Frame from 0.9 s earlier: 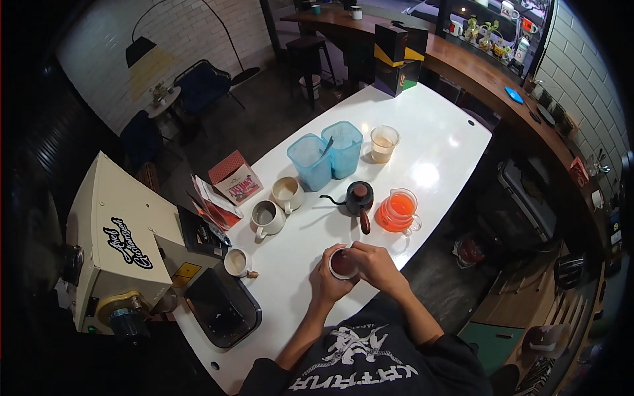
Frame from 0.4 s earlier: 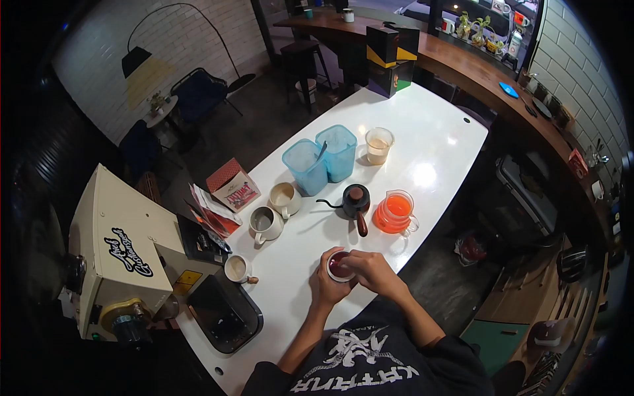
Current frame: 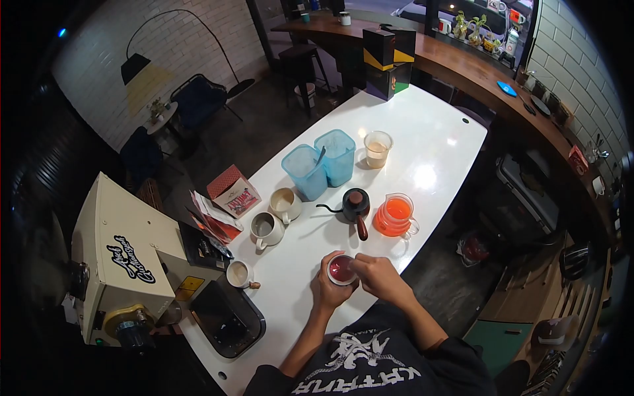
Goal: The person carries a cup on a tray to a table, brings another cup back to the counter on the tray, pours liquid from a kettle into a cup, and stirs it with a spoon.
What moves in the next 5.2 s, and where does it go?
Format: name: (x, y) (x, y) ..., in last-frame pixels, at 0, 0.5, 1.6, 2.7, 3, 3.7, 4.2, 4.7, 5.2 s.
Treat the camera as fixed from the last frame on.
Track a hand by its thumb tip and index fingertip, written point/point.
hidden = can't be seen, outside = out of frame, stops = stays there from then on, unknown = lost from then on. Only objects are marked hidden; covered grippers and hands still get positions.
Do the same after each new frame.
right hand: (363, 276)/(352, 267) (361, 274)/(351, 263) (361, 276)/(355, 266) (362, 274)/(351, 264) (355, 279)/(344, 271) (353, 275)/(346, 263) (348, 273)/(340, 264) (351, 276)/(342, 268) (352, 276)/(344, 268)

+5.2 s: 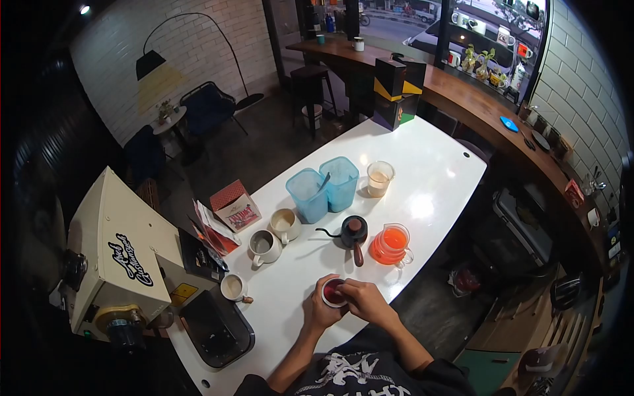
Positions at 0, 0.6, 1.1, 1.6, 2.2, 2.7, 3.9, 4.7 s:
white cup of red drink: (334, 293) (333, 294) (334, 294) (335, 293) (337, 294) (341, 288) (346, 280) (337, 286)
metal spoon: (336, 289) (333, 292) (336, 293) (341, 290) (345, 298) (368, 286) (358, 281) (411, 252)
left hand: (355, 302)/(334, 276) (352, 302)/(333, 278) (353, 301)/(334, 278) (353, 300)/(334, 277) (352, 303)/(335, 279) (357, 297)/(344, 273) (360, 292)/(349, 261) (357, 294)/(341, 271)
right hand: (346, 300)/(339, 291) (345, 303)/(334, 293) (347, 304)/(341, 295) (350, 300)/(344, 289) (360, 304)/(350, 296) (389, 294)/(383, 287) (372, 292)/(363, 278) (430, 260)/(425, 256)

